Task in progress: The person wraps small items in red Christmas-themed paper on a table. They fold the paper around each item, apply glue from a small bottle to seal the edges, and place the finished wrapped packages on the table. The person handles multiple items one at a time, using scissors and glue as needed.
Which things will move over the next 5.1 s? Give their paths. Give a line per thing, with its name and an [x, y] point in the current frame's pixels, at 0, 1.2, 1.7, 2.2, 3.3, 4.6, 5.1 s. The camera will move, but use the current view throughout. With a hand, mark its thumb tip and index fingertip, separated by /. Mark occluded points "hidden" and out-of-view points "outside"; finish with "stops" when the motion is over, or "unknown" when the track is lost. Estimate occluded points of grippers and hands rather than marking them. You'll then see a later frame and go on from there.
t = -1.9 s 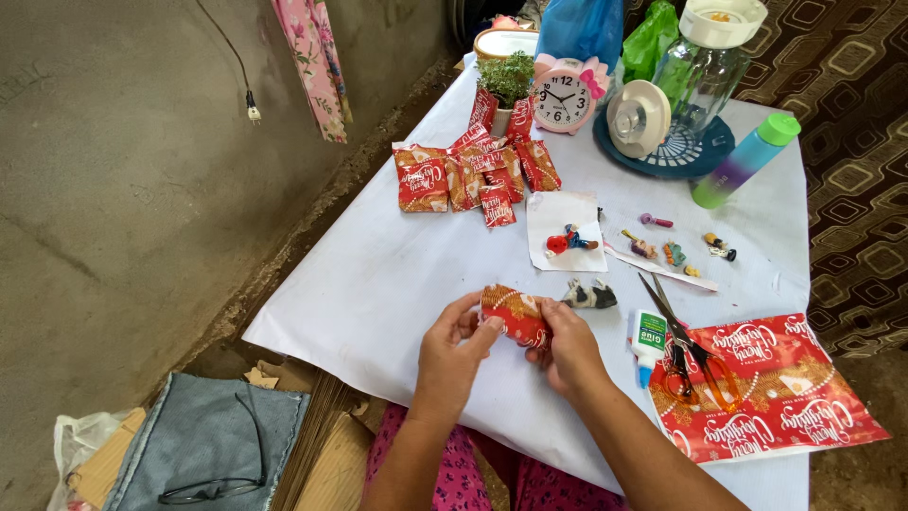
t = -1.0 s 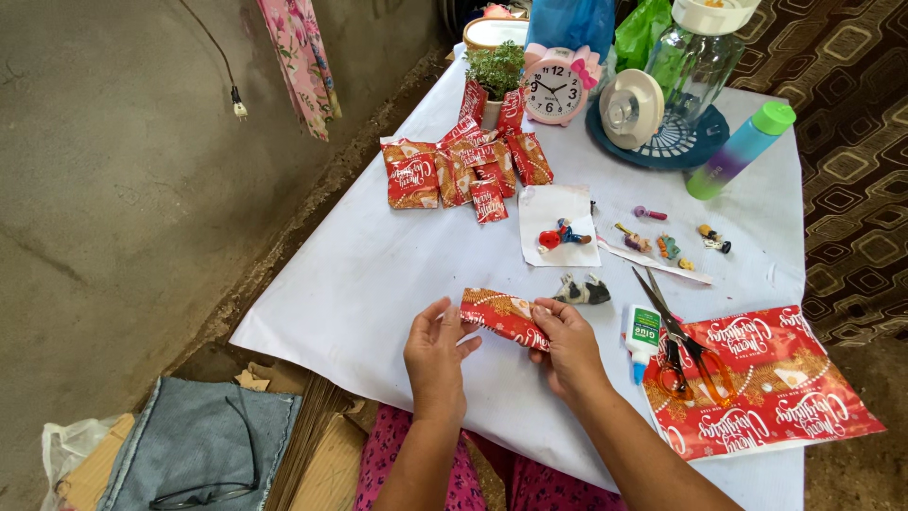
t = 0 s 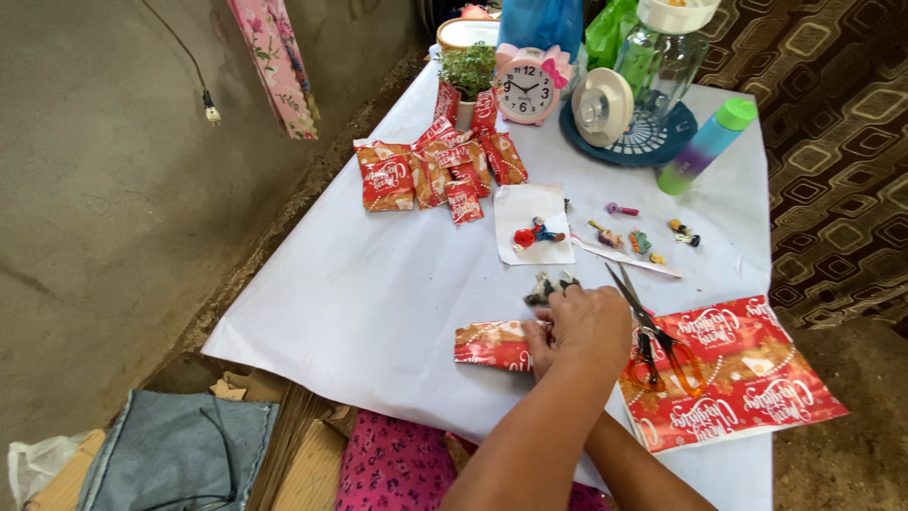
red Christmas paper packet: [495, 345] [500, 327] [495, 322] [499, 324] [493, 321] [476, 286] [510, 324]
white glue bottle with blue tip: hidden [455, 303] [445, 296] [454, 292] [442, 282] [398, 296] [398, 296]
left hand: [620, 327]/[600, 314] [464, 308]/[443, 294] [450, 298]/[434, 293] [460, 293]/[435, 272] [452, 287]/[425, 261] [483, 307]/[483, 298] [511, 336]/[513, 319]
right hand: [526, 323]/[534, 314] [530, 303]/[535, 302] [528, 303]/[535, 302] [529, 304]/[533, 301] [528, 302]/[531, 301] [537, 308]/[533, 301] [534, 310]/[523, 308]

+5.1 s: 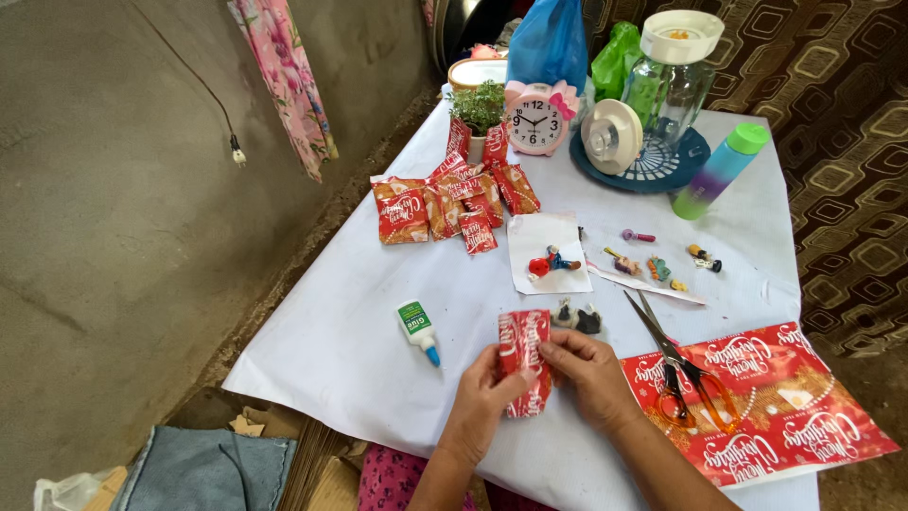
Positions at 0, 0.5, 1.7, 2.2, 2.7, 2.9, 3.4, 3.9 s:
red Christmas paper packet: [525, 361] [519, 379] [497, 365] hidden hidden hidden [508, 360] [514, 373]
white glue bottle with blue tip: [417, 329] [417, 329] [417, 329] [447, 279] [604, 333] [581, 347] [588, 347] [578, 310]
left hand: [525, 373]/[527, 356] [508, 360]/[510, 350] [501, 352]/[493, 339] unknown
right hand: [549, 346]/[538, 344] [536, 339]/[530, 344] [421, 301]/[432, 280] [429, 257]/[435, 264] [600, 305]/[586, 314] [581, 325]/[571, 323] [606, 337]/[597, 326] [576, 317]/[599, 277]

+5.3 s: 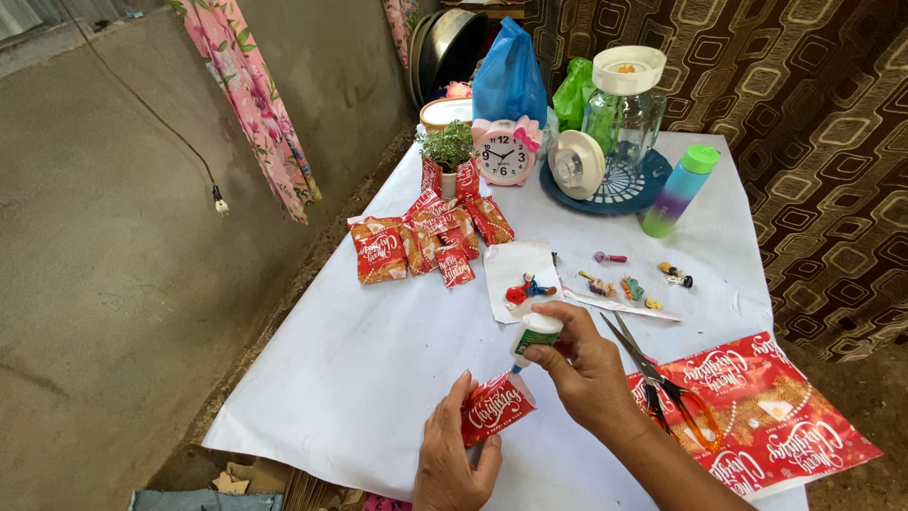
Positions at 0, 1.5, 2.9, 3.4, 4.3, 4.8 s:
red Christmas paper packet: [495, 407] [496, 405] [525, 444] [529, 451] [527, 442] [526, 438]
white glue bottle with blue tip: [533, 341] [541, 355] [582, 383] stops
left hand: [489, 439]/[460, 377] [489, 439]/[458, 375] [510, 429]/[506, 431] [505, 433]/[502, 414] [506, 428]/[495, 409] [501, 425]/[489, 413]
right hand: [529, 351]/[539, 312] [536, 365]/[544, 324] [526, 429]/[515, 410] [534, 422]/[518, 401] [538, 421]/[527, 394] [551, 415]/[535, 391]

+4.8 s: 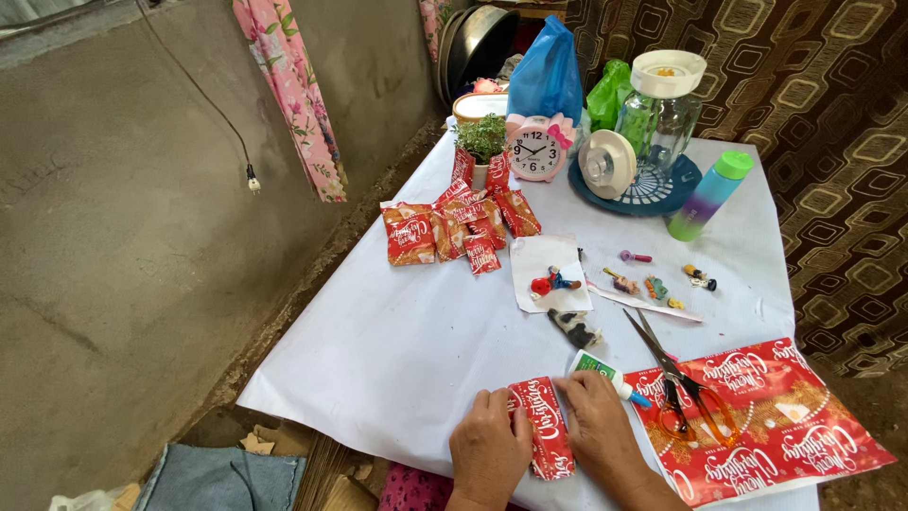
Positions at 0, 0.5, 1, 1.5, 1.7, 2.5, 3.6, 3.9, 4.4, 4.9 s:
red Christmas paper packet: [542, 427] [529, 432] [529, 430] [540, 427] [535, 429] [523, 364] [426, 249] stops
left hand: [519, 412]/[508, 401] [508, 410]/[504, 406] [508, 412]/[503, 411] [504, 409]/[500, 402] [506, 412]/[494, 401] [506, 387]/[491, 357] [421, 272]/[403, 263] [415, 262]/[402, 260] [409, 280]/[412, 287] [454, 344]/[470, 373]
right hand: [568, 407]/[554, 383] [528, 411]/[514, 392] [532, 412]/[507, 393] [568, 403]/[558, 382] [562, 427]/[569, 395] [529, 387]/[530, 371] [517, 384]/[520, 369] [518, 387]/[520, 373] [515, 374]/[527, 379] [517, 362]/[533, 378]

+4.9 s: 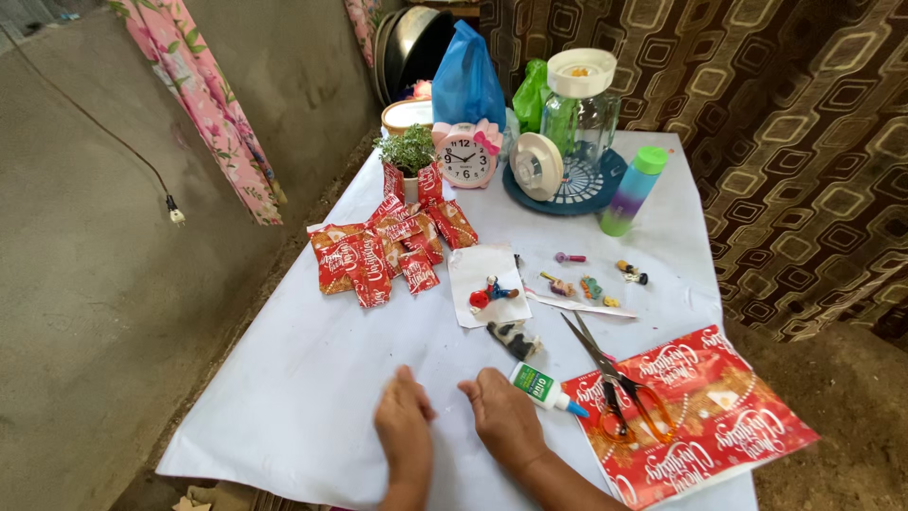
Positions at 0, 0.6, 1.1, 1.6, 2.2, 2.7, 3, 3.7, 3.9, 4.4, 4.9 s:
small wrapping paper piece with white back: [488, 285] [488, 285] [488, 285] [478, 289] [432, 362] [438, 422] [438, 429] [463, 454] [465, 457] [481, 458] [487, 411]
red and blue toy figurine: [492, 294] [492, 294] [492, 294] [487, 294] [475, 319] stops
left hand: [401, 369]/[422, 396] [484, 398]/[478, 366] [464, 333]/[446, 308] [461, 315]/[465, 306] [392, 399]/[398, 399] [378, 475]/[395, 468] [387, 440]/[387, 442] [430, 442]/[435, 429] [435, 452]/[440, 442] [455, 489]/[461, 463] [432, 442]/[443, 450]
right hand: [465, 381]/[484, 394] [495, 355]/[470, 341] [487, 407]/[488, 417] [482, 409]/[490, 419] [483, 422]/[494, 385] [482, 455]/[469, 436] [487, 434]/[482, 429] [491, 420]/[490, 421] [493, 413]/[490, 423] [497, 400]/[498, 423] [531, 382]/[518, 392]

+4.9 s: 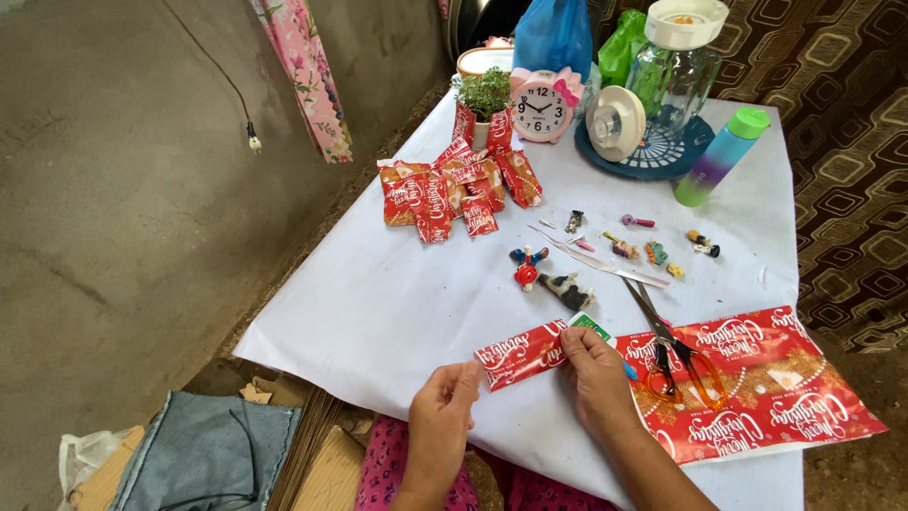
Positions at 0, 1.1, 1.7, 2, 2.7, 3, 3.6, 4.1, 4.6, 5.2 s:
white glue bottle with blue tip: [594, 334] [591, 336] [561, 321] [534, 303] [518, 314] [509, 312] [492, 317] [496, 317] [505, 316] [537, 319]
small wrapping paper piece with white back: [522, 355] [512, 352] [506, 362] [510, 368] [500, 366] [496, 367] [495, 369] [496, 369] [498, 367] [509, 365]
left hand: [472, 366]/[479, 377] [476, 340]/[476, 335] [475, 345]/[473, 328] [474, 343]/[478, 335] [472, 352]/[451, 319] [475, 361]/[453, 321] stops
right hand: [571, 332]/[557, 340] [595, 354]/[611, 316] [570, 320]/[559, 320] [535, 301]/[527, 300] [512, 318]/[510, 316] [502, 320]/[502, 313] [482, 330]/[487, 317] [486, 330]/[492, 316] [493, 329]/[499, 316] [525, 333]/[531, 321]

